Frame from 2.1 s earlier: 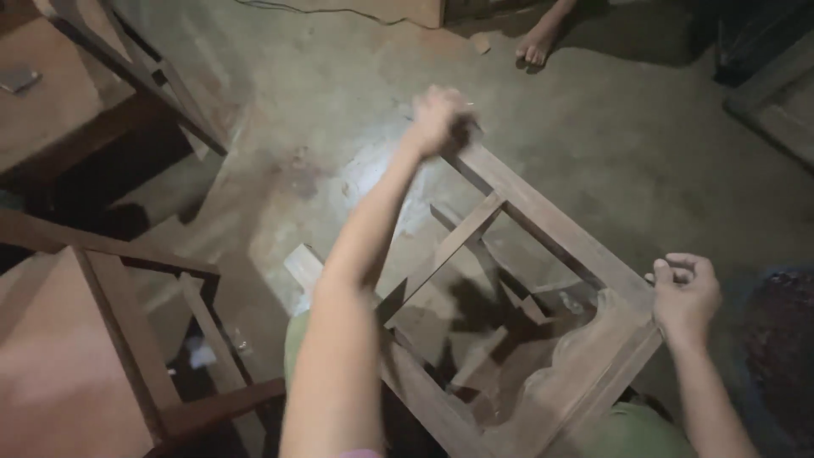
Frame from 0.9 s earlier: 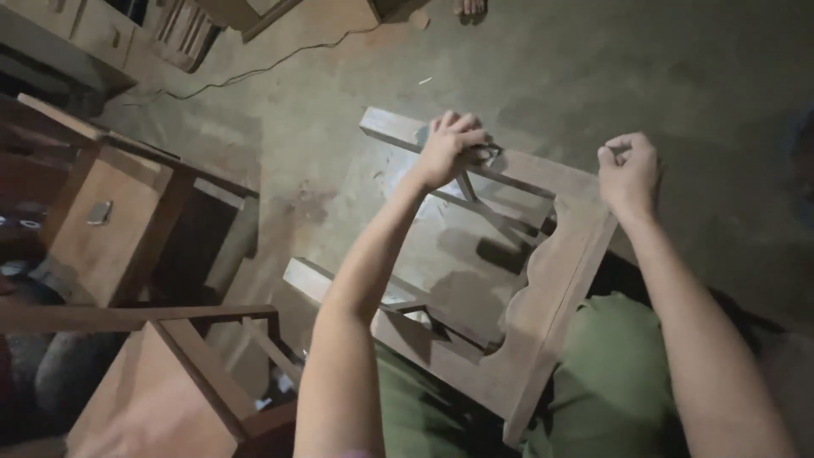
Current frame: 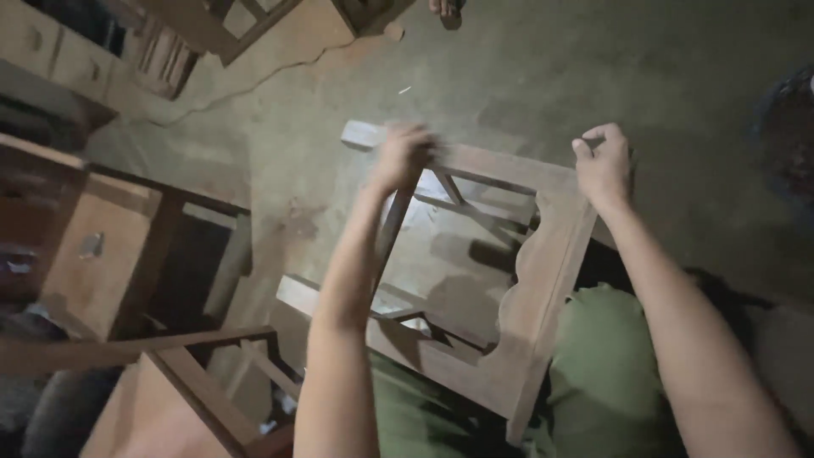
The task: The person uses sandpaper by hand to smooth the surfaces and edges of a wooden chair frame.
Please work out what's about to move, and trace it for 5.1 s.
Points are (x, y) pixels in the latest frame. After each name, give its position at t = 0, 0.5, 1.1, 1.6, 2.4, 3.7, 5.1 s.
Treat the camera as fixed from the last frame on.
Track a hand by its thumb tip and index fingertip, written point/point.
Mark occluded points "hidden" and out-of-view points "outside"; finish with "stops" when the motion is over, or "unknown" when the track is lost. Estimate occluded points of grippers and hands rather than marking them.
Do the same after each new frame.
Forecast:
folded dark grey sandpaper: (417, 149) (439, 156) (529, 178) (488, 154) (519, 155) (345, 127) (361, 136)
left hand: (440, 156)/(440, 149) (479, 164)/(477, 151) (543, 182)/(538, 172) (511, 149)/(506, 143) (526, 149)/(519, 143) (356, 125)/(347, 131) (359, 112)/(354, 124)
right hand: (582, 144)/(589, 138) (591, 133)/(598, 130) (601, 120)/(603, 130) (614, 112)/(623, 123) (624, 113)/(617, 133) (616, 113)/(615, 135) (608, 118)/(611, 134)

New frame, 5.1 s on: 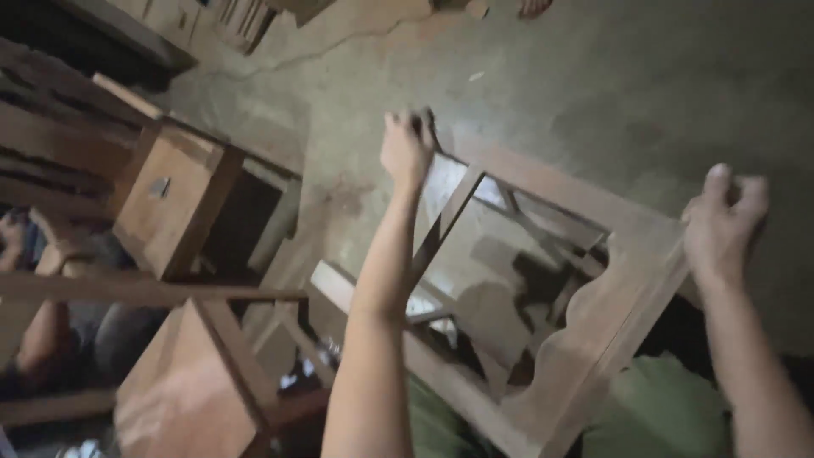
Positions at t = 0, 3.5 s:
folded dark grey sandpaper: (422, 130) (402, 332)
left hand: (424, 104)/(417, 115) (417, 329)/(404, 326)

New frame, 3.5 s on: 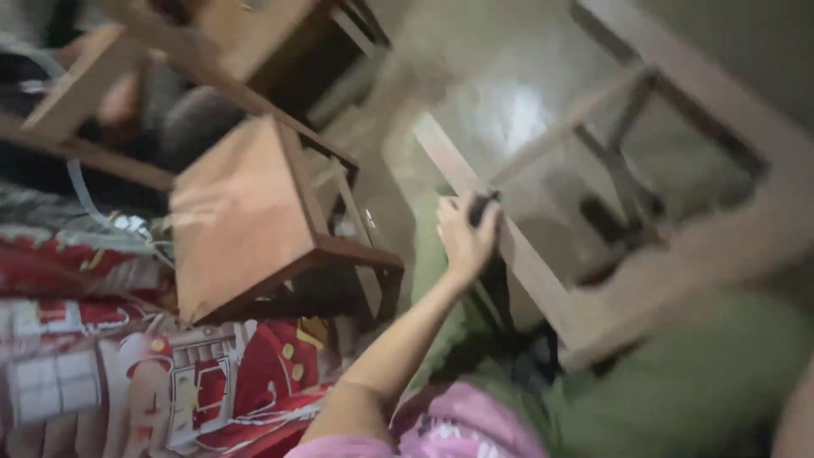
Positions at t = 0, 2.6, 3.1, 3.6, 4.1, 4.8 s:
folded dark grey sandpaper: (482, 209) (557, 309) (471, 251) (449, 300) (566, 315) (469, 250)
left hand: (498, 210)/(485, 204) (563, 339)/(561, 327) (437, 229)/(455, 223) (445, 285)/(451, 270) (570, 311)/(555, 302) (445, 236)/(455, 255)

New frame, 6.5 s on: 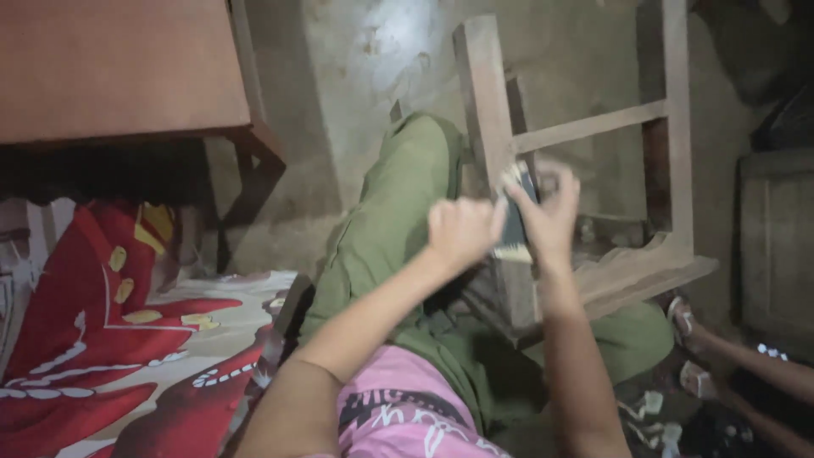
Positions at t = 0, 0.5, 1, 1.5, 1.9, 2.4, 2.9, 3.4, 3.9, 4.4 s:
folded dark grey sandpaper: (514, 214) (500, 223) (504, 140) (527, 178) (532, 142) (519, 137) (563, 133) (633, 133) (617, 141) (633, 115)
left hand: (502, 205)/(482, 224) (493, 219)/(467, 239) (513, 139)/(473, 158) (528, 174)/(538, 174) (543, 145)/(527, 118) (532, 139)/(518, 115) (578, 144)/(560, 114) (650, 153)/(615, 117) (648, 154)/(624, 123) (667, 120)/(644, 99)
right hand: (503, 186)/(535, 167) (495, 202)/(541, 180) (510, 128)/(555, 105) (704, 272)/(745, 279) (706, 243)/(740, 254) (671, 206)/(656, 209) unknown

